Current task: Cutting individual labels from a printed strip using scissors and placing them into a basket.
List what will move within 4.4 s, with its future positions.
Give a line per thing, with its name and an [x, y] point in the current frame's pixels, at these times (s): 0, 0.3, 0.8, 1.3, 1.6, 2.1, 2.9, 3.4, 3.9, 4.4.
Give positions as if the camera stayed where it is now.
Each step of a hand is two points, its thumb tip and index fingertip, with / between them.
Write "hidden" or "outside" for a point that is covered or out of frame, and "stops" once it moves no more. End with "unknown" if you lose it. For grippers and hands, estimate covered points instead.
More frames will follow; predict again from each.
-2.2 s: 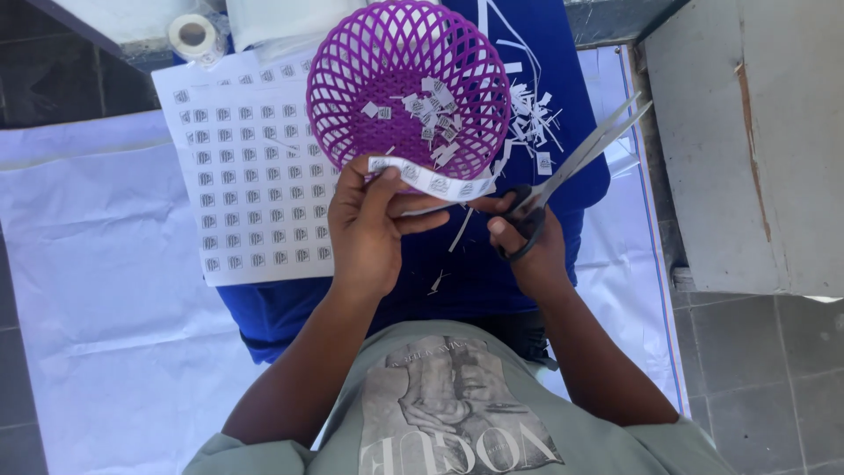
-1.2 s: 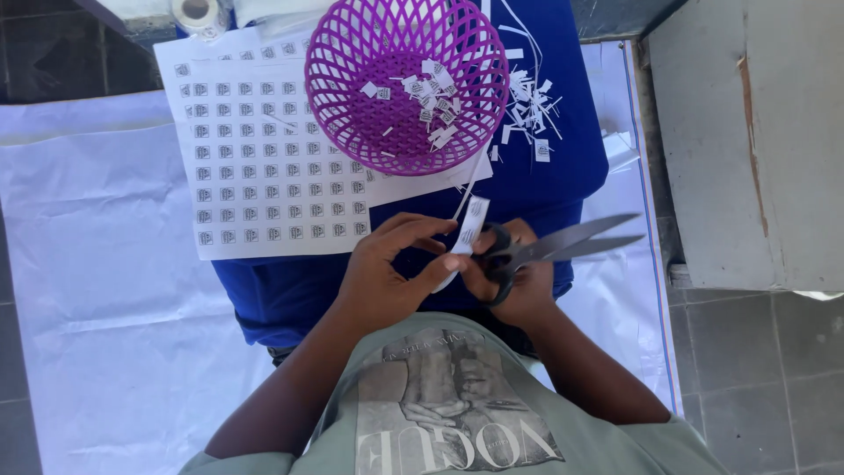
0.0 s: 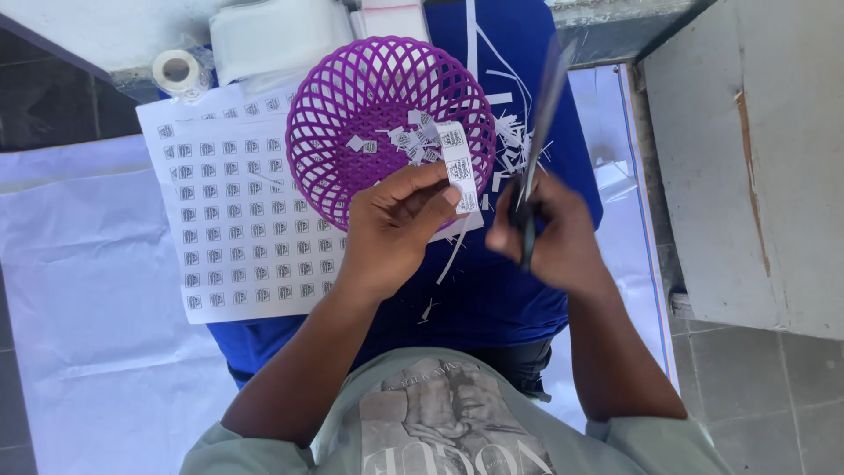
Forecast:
black-handled scissors: [534, 165] [503, 229] [503, 241] [499, 246] [498, 250] [501, 250] stops
printed label strip: [454, 139] [459, 131] [461, 136] [439, 123] [441, 127] [454, 144] [456, 143] [460, 146] stops
left hand: [456, 195]/[455, 170] [463, 186]/[453, 156] [473, 193]/[461, 165] [452, 192]/[430, 147] [454, 195]/[430, 143] [464, 208]/[438, 154] [465, 209]/[441, 151] [470, 212]/[444, 154] [469, 198]/[448, 151] [470, 200]/[446, 155]
right hand: [482, 238]/[502, 209] [488, 310]/[483, 263] [487, 326]/[477, 275] [491, 332]/[474, 281] [493, 339]/[474, 286] [498, 339]/[484, 291] [498, 339]/[490, 299] [497, 332]/[501, 302] [500, 334]/[505, 305] [502, 331]/[512, 304]

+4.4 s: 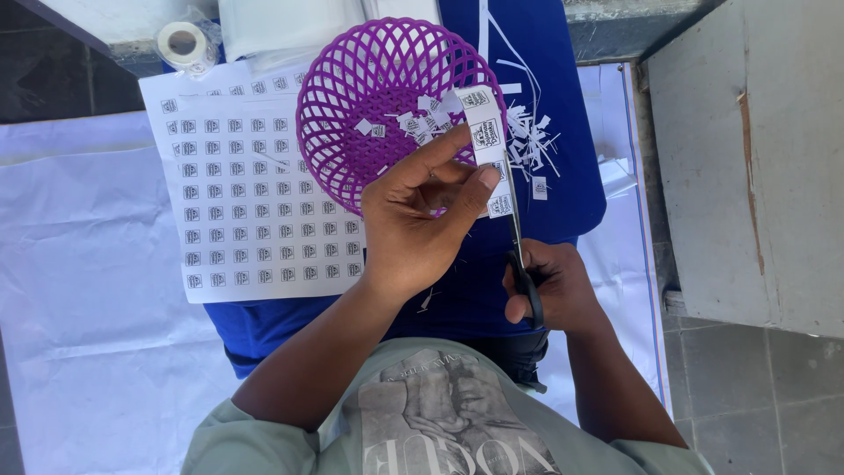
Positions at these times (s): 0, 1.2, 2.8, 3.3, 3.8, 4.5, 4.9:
black-handled scissors: [517, 237] [518, 247] [531, 243] [533, 230] [548, 230] [520, 243] [523, 245]
printed label strip: [484, 129] [477, 150] [507, 154] [518, 144] [544, 141] [491, 151] [488, 130]
left hand: [488, 180]/[467, 132] [486, 182]/[484, 175] [491, 223]/[488, 210] outside [519, 298]/[515, 307] [487, 171]/[482, 162] [492, 178]/[485, 156]
right hand: [510, 314]/[519, 290] [505, 321]/[512, 287] [511, 310]/[523, 285] [515, 299]/[522, 279] [526, 303]/[526, 284] [507, 322]/[525, 295] [511, 320]/[529, 292]

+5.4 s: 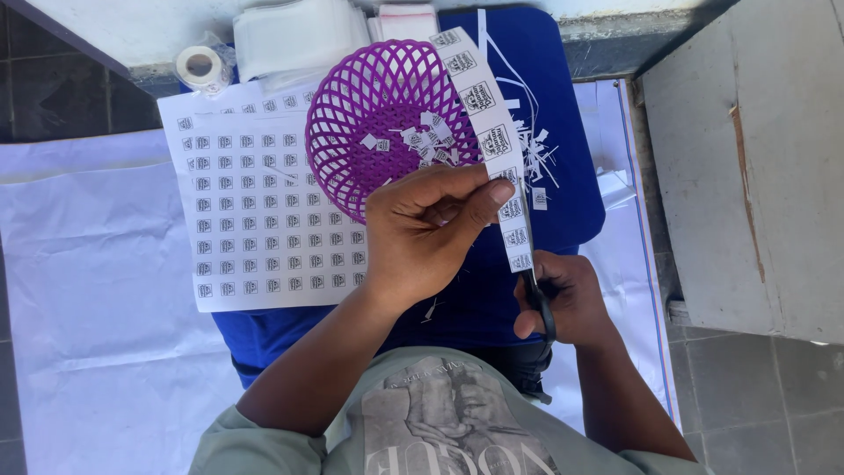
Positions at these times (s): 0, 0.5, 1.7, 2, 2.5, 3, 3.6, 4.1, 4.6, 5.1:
black-handled scissors: [531, 253] [533, 254] [545, 256] [545, 254] [538, 254] [542, 256] [543, 256] [550, 255] stops
printed label strip: [498, 150] [500, 160] [521, 186] [520, 184] [509, 172] [521, 185] [524, 189] [536, 196] [535, 195] [536, 207]
left hand: [502, 194]/[495, 184] [504, 200]/[499, 184] [520, 217]/[519, 210] [520, 217]/[519, 210] [505, 200]/[505, 198] [517, 212]/[518, 215] [521, 216]/[520, 222] [530, 230]/[531, 218] [524, 205]/[524, 193] [522, 209]/[525, 199]
right hand: [520, 329]/[528, 301] [520, 331]/[530, 302] [530, 337]/[527, 307] [530, 334]/[527, 303] [526, 334]/[530, 304] [531, 336]/[530, 303] [531, 332]/[530, 297] [532, 338]/[524, 289] stops

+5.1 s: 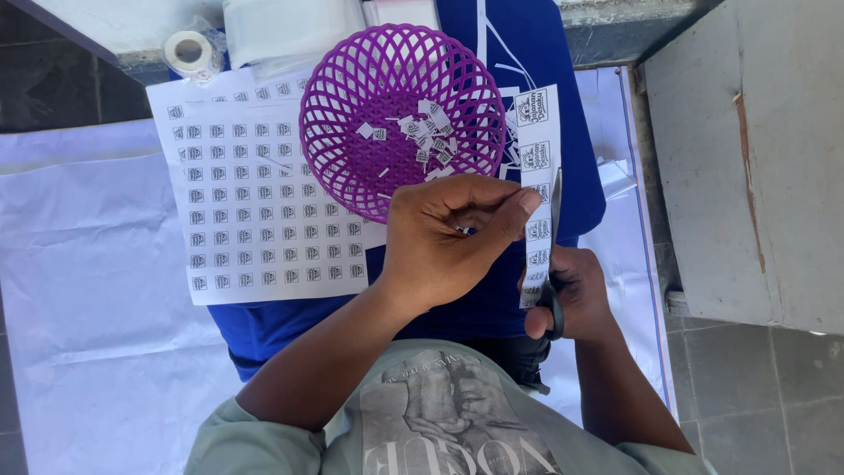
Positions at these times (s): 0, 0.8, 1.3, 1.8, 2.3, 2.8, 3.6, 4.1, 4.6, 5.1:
black-handled scissors: [553, 248] [557, 248] [555, 246] [555, 247] [552, 245] [560, 247] [549, 236] [531, 190] [542, 205] [559, 203]
printed label strip: [538, 198] [544, 218] [542, 225] [542, 225] [538, 226] [551, 246] [540, 231] [512, 150] [442, 151] [397, 204]
left hand: [523, 200]/[526, 190] [531, 215]/[531, 207] [540, 212]/[534, 180] [540, 199]/[534, 183] [537, 200]/[531, 187] [546, 223]/[547, 211] [536, 203]/[536, 193] [505, 123]/[504, 122] [416, 104]/[417, 104] [334, 186]/[337, 196]
right hand: [530, 335]/[528, 290] [529, 335]/[523, 288] [539, 341]/[527, 283] [537, 338]/[527, 279] [534, 332]/[528, 283] [538, 337]/[528, 287] [533, 315]/[528, 269] [502, 237]/[512, 226] [485, 232]/[495, 228] [494, 227]/[512, 221]

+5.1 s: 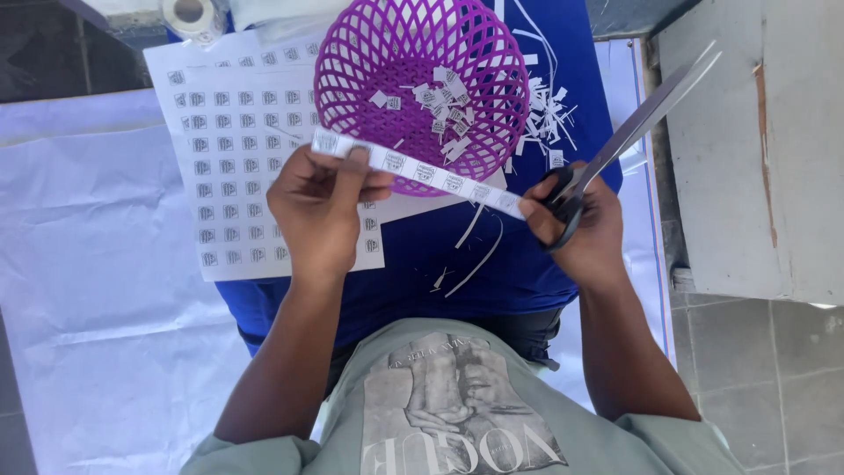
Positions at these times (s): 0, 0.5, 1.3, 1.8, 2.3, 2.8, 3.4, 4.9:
black-handled scissors: [589, 173] [582, 141] [593, 183] [558, 169] [519, 179] [525, 147] [547, 177] [454, 205]
printed label strip: [422, 173] [429, 222] [465, 248] [455, 193] [449, 180] [465, 178] [479, 106] [460, 136]
left hand: [360, 152]/[362, 163] [351, 267]/[350, 273] [490, 272]/[494, 260] [450, 201]/[471, 172] [434, 160]/[454, 109] [432, 170]/[434, 145] [435, 128]/[433, 112] [423, 156]/[417, 140]
right hand: [520, 198]/[538, 192] [518, 193]/[537, 180] [498, 239]/[514, 224] [484, 221]/[497, 213] [452, 237]/[471, 209] [505, 212]/[518, 190] [522, 239]/[533, 217] [443, 262]/[448, 254]

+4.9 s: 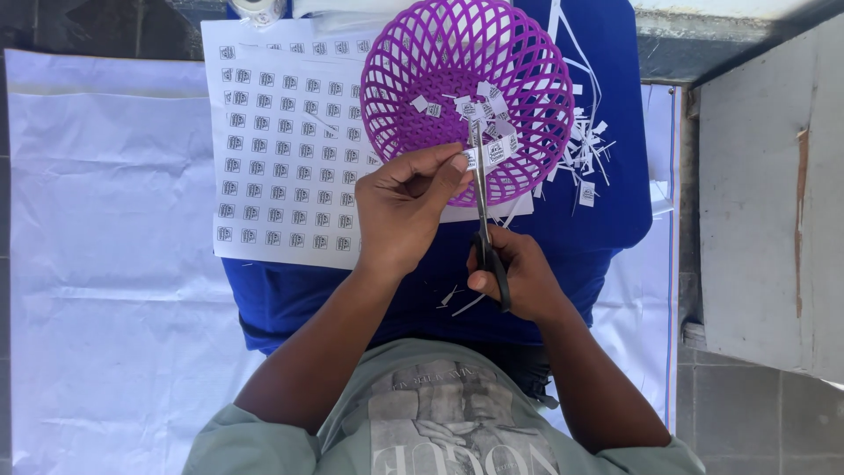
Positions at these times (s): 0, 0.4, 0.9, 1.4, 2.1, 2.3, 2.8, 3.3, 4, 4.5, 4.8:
black-handled scissors: [483, 218] [488, 217] [488, 217] [490, 217] [491, 216] [490, 216] [558, 215] [541, 231] [510, 243] [518, 232] [490, 243]
printed label strip: [498, 150] [504, 151] [505, 150] [507, 150] [512, 144] [523, 126] [523, 126] [523, 126] [498, 154] [524, 156] [463, 136]
single cut label: hidden hidden hidden hidden [479, 163] [479, 163] [451, 112] hidden hidden hidden hidden
left hand: [463, 162]/[460, 146] [470, 163]/[466, 147] [471, 164]/[468, 148] [472, 164]/[468, 149] [475, 165]/[469, 149] [472, 164]/[468, 148] [453, 129]/[447, 88] [486, 188]/[489, 185] [476, 157]/[484, 154] [493, 210]/[497, 187] [473, 189]/[477, 180]
right hand: [463, 274]/[468, 267] [469, 271]/[470, 264] [469, 273]/[470, 265] [468, 275]/[475, 269] [469, 274]/[483, 272] [470, 274]/[484, 272] [532, 268]/[529, 268] [514, 277]/[516, 275] [496, 301]/[504, 296] [491, 278]/[498, 272] [472, 298]/[484, 286]

